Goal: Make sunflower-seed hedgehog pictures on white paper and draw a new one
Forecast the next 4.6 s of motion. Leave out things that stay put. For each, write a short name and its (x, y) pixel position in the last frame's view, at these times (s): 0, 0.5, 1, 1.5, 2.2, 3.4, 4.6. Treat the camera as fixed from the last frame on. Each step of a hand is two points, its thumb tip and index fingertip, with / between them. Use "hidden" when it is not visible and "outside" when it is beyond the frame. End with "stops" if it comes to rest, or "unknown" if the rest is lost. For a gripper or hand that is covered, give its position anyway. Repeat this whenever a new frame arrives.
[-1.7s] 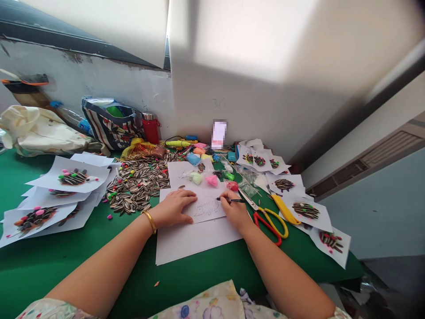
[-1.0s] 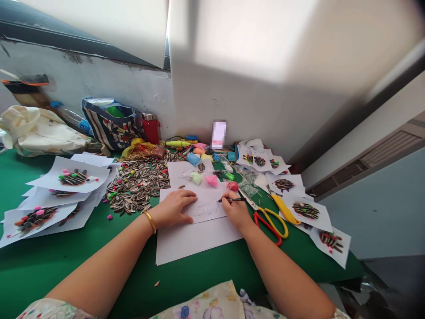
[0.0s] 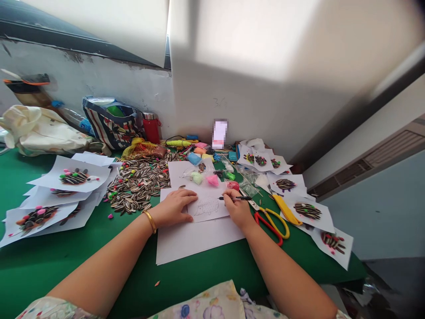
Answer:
black pen: (236, 198) (226, 209) (227, 199) (245, 204) stops
small clear bag of white clay: hidden hidden hidden hidden (224, 172) (212, 197) (211, 201)
left hand: (192, 219)/(199, 199) (190, 213)/(198, 198) (192, 215)/(198, 196) (192, 215)/(198, 197) (195, 211)/(199, 195) (205, 198)/(208, 196) (205, 202)/(206, 202)
right hand: (226, 195)/(223, 197) (229, 202)/(218, 196) (232, 200)/(224, 200) (235, 175)/(232, 173) (223, 169)/(223, 170) (214, 199)/(211, 200) (211, 203)/(210, 205)

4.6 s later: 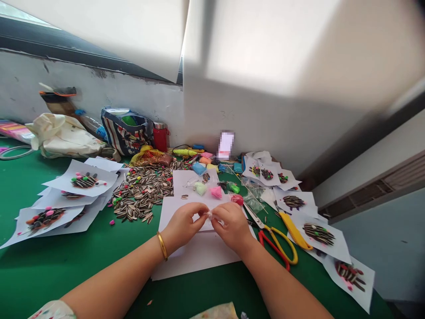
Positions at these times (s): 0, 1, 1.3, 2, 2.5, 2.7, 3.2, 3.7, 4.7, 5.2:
small clear bag of white clay: (212, 215) (214, 216) (219, 213) (223, 206) (229, 201) stops
left hand: (207, 215)/(208, 215) (208, 215)/(208, 213) (205, 209)/(204, 210) (209, 212)/(206, 208) (213, 218)/(213, 208) (212, 217)/(213, 217) (212, 215)/(211, 221) (196, 198)/(212, 205) (178, 189)/(201, 191) (176, 189)/(200, 189)
right hand: (213, 216)/(212, 219) (213, 217)/(211, 216) (216, 213)/(215, 206) (219, 211)/(215, 201) (209, 221)/(206, 218) (211, 219)/(207, 217) (212, 217)/(208, 214) (209, 223)/(198, 221) (187, 247)/(187, 215) (189, 247)/(185, 218)

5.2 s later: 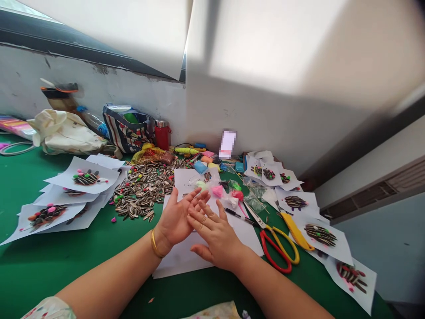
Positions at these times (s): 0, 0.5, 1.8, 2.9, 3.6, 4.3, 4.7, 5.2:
left hand: (178, 188)/(202, 188) (184, 189)/(206, 191) (214, 216)/(216, 215) (215, 217)/(217, 217) (215, 215)/(214, 218) (215, 217)/(212, 217) (213, 212)/(210, 217) (212, 213)/(210, 216)
right hand: (190, 246)/(187, 217) (194, 235)/(192, 211) (216, 215)/(211, 213) (214, 216)/(212, 214) (211, 218)/(209, 212) (215, 215)/(212, 215) (216, 215)/(212, 211) (215, 216)/(212, 216)

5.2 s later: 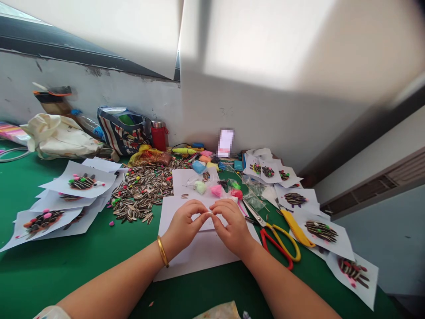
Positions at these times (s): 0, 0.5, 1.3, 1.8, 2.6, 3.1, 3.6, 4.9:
left hand: (211, 214)/(208, 217) (211, 215)/(209, 217) (211, 215)/(211, 212) (211, 213)/(209, 218) (215, 219)/(218, 224) (213, 216)/(216, 220) (213, 216)/(214, 221) (212, 214)/(210, 213)

